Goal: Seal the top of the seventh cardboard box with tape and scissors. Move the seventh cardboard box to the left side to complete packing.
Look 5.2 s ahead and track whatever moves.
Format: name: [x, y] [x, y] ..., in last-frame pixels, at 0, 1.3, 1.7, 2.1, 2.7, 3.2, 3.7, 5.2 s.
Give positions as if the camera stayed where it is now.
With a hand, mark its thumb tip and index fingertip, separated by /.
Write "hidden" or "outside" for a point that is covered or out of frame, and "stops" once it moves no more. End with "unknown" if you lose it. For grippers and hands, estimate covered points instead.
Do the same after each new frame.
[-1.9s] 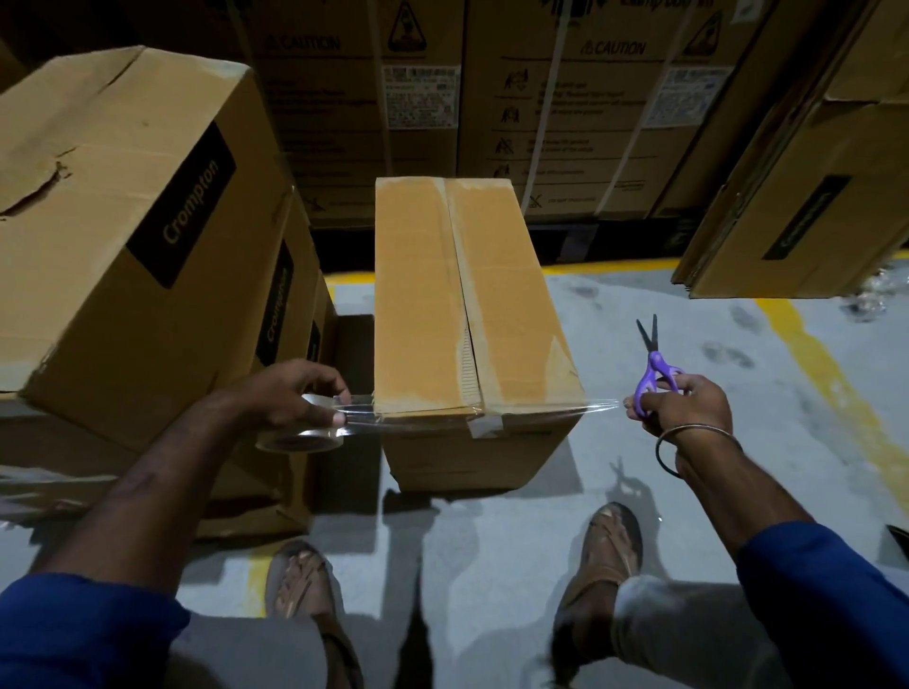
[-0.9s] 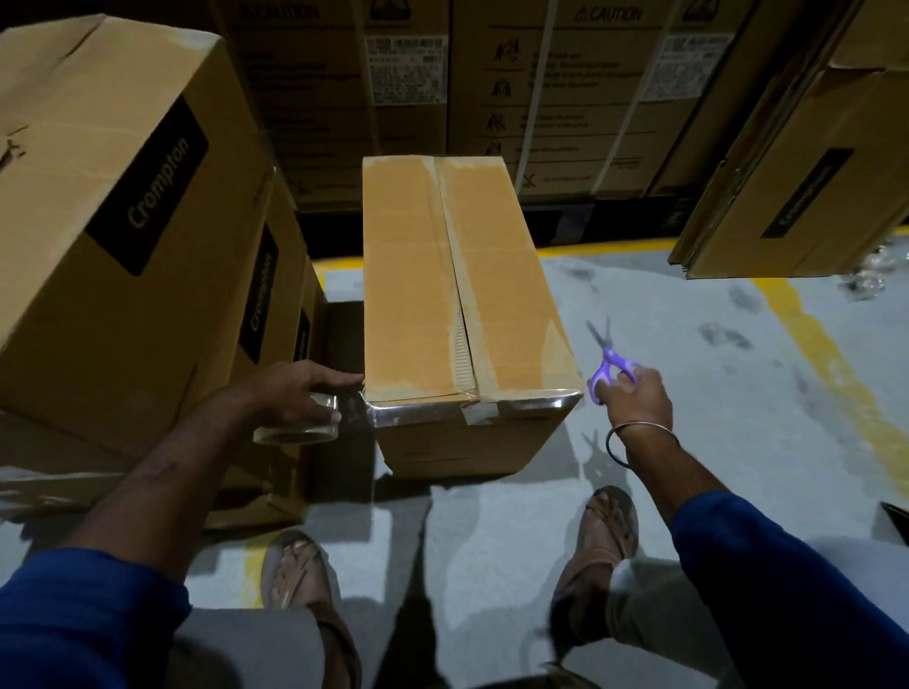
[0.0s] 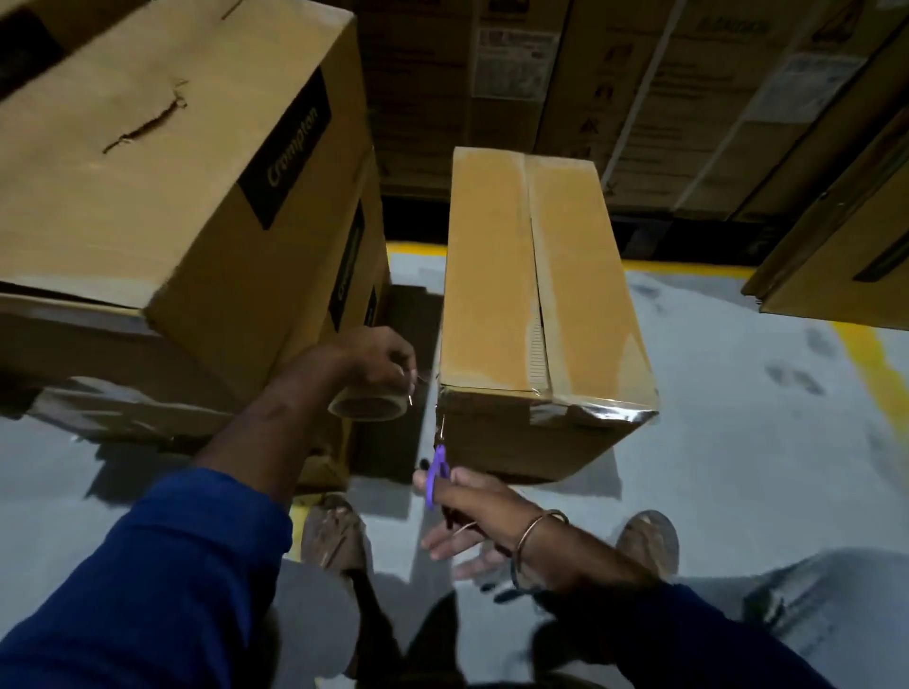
purple-handled scissors: [439, 460] [426, 413] [423, 409] [423, 408] [418, 413] [425, 440] outside outside
left hand: [410, 384]/[415, 383] [410, 389]/[414, 378] [412, 389]/[414, 376] [409, 387]/[409, 378] [396, 392]/[394, 380] [385, 353]/[388, 346] unknown
right hand: [414, 480]/[423, 502] [409, 420]/[410, 453] [407, 418]/[410, 448] [407, 413]/[407, 447] [402, 420]/[406, 453] [422, 475]/[470, 492] outside outside

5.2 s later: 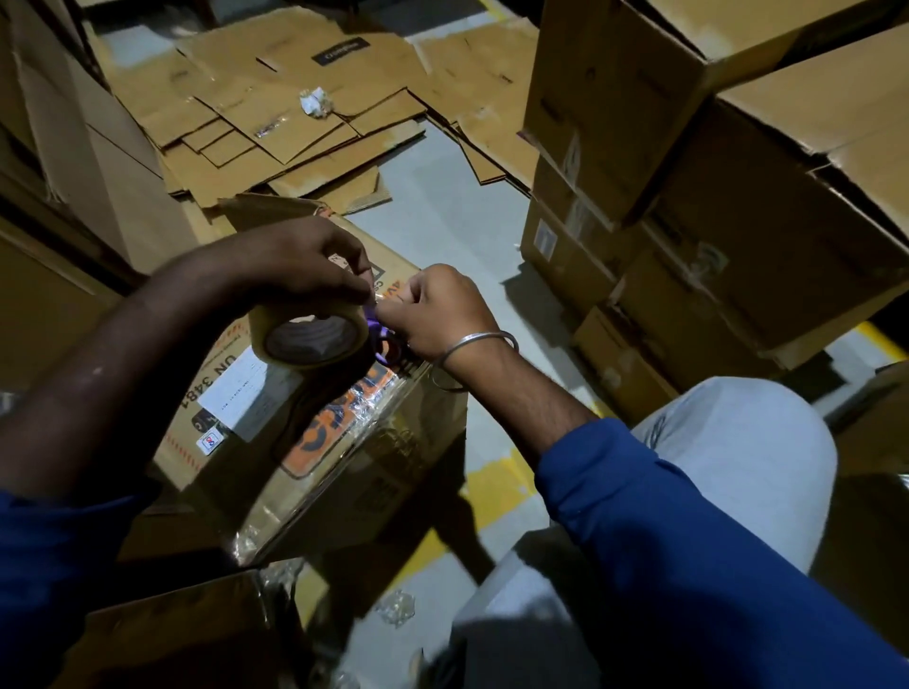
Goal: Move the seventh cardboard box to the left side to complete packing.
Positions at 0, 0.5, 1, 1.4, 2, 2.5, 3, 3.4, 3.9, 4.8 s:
roll of clear packing tape: [308, 328] [301, 335] [330, 348] hidden hidden hidden hidden hidden hidden hidden
left hand: [369, 294]/[367, 292] [377, 312]/[343, 273] [408, 310]/[403, 252] [876, 478]/[862, 475] outside outside outside [902, 488]/[900, 464] outside outside/[892, 467]
right hand: [378, 309]/[407, 329] [403, 304]/[420, 312] [532, 311]/[525, 320] outside outside outside outside outside outside outside

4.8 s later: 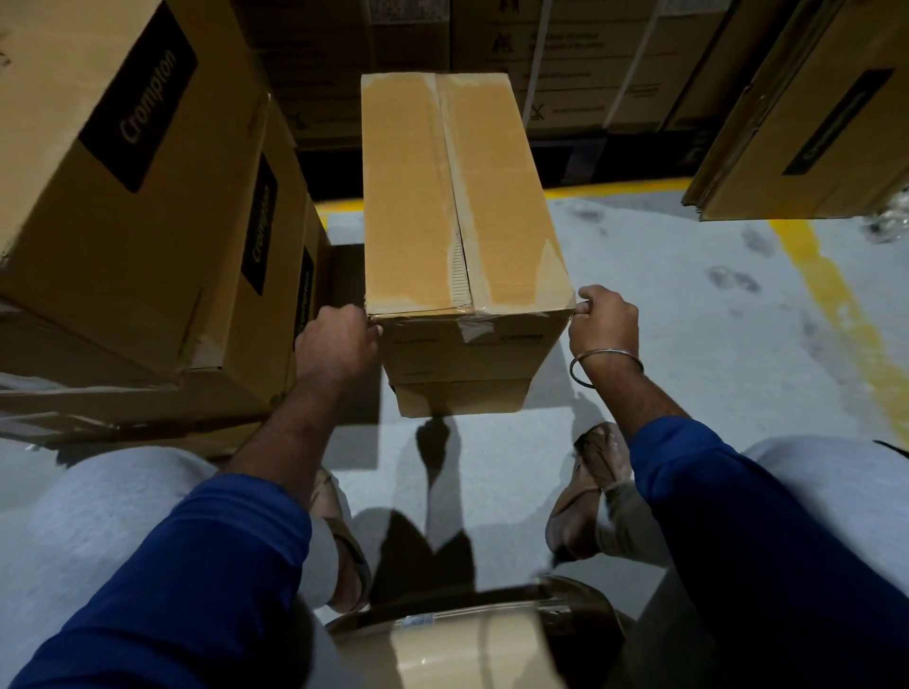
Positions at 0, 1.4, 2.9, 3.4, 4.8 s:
brown Crompton ceiling fan cardboard box: [462, 244] [477, 241] [500, 307] [504, 277] [431, 302]
left hand: [379, 327]/[363, 340] [408, 289]/[397, 278] [394, 398]/[411, 393] [342, 349]/[351, 365] [335, 261]/[326, 240]
right hand: [589, 316]/[584, 294] [569, 266]/[567, 279] [593, 289]/[596, 336] [613, 259]/[615, 255] [551, 321]/[576, 333]

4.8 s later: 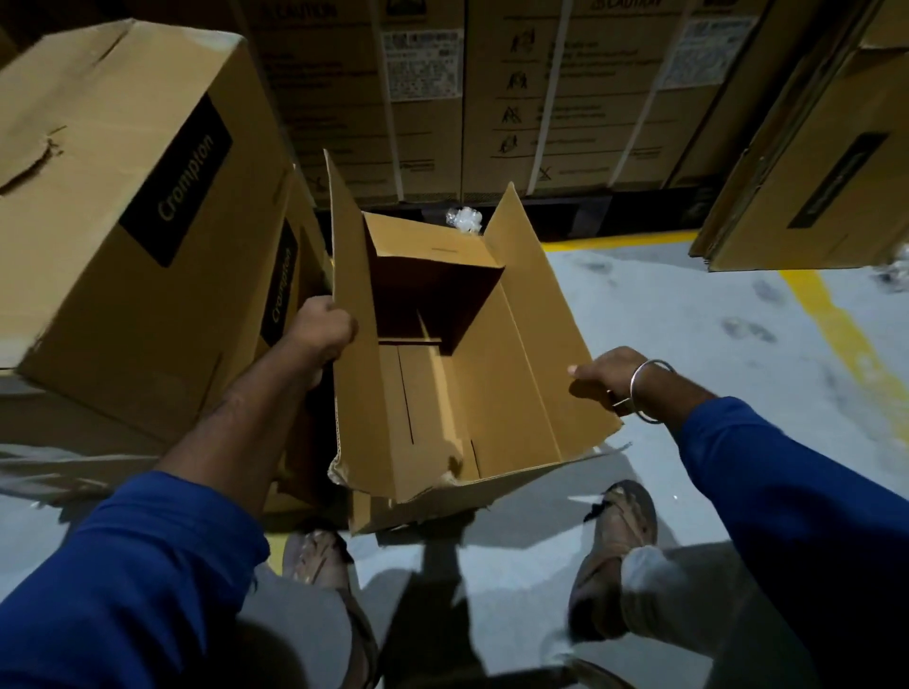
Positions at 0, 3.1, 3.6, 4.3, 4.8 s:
brown Crompton ceiling fan cardboard box: [447, 362] [470, 362] [475, 369] [483, 385] [482, 385]
left hand: [353, 325]/[345, 303] [403, 402]/[422, 355] [423, 387]/[440, 349] [461, 429]/[408, 384] [468, 468]/[416, 465]
right hand: [568, 382]/[595, 393] [484, 246]/[482, 225] [538, 325]/[559, 288] [533, 414]/[573, 390] [534, 438]/[564, 447]

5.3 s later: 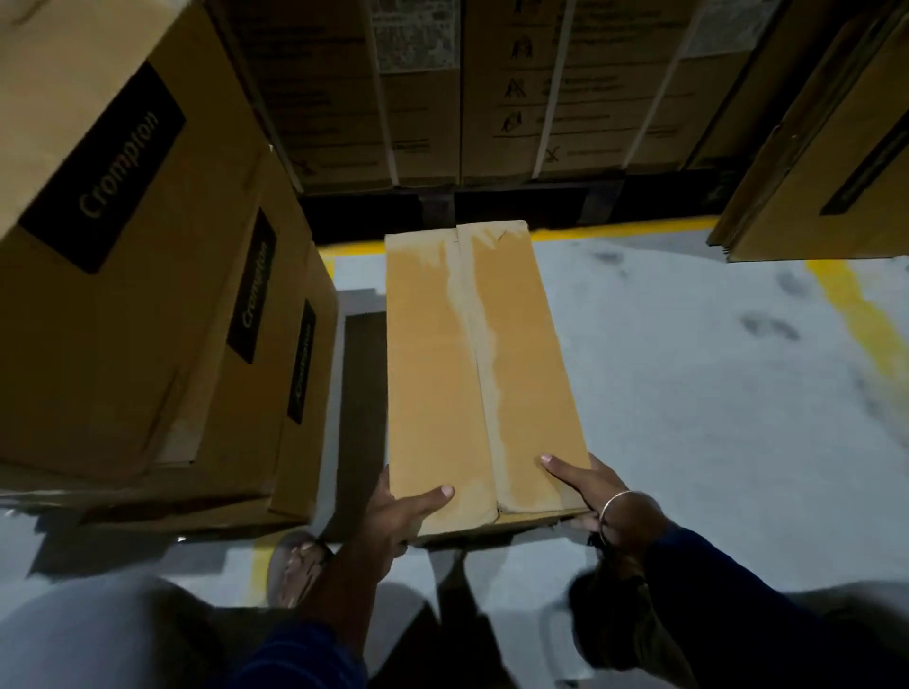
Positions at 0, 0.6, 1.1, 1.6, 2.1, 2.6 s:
brown Crompton ceiling fan cardboard box: [479, 384] [483, 357] [502, 208] hidden hidden hidden
left hand: [454, 490]/[422, 466] [456, 438]/[402, 431] [342, 440]/[222, 337] unknown
right hand: [537, 457]/[551, 457] [538, 419]/[558, 416] [699, 335]/[714, 275] unknown

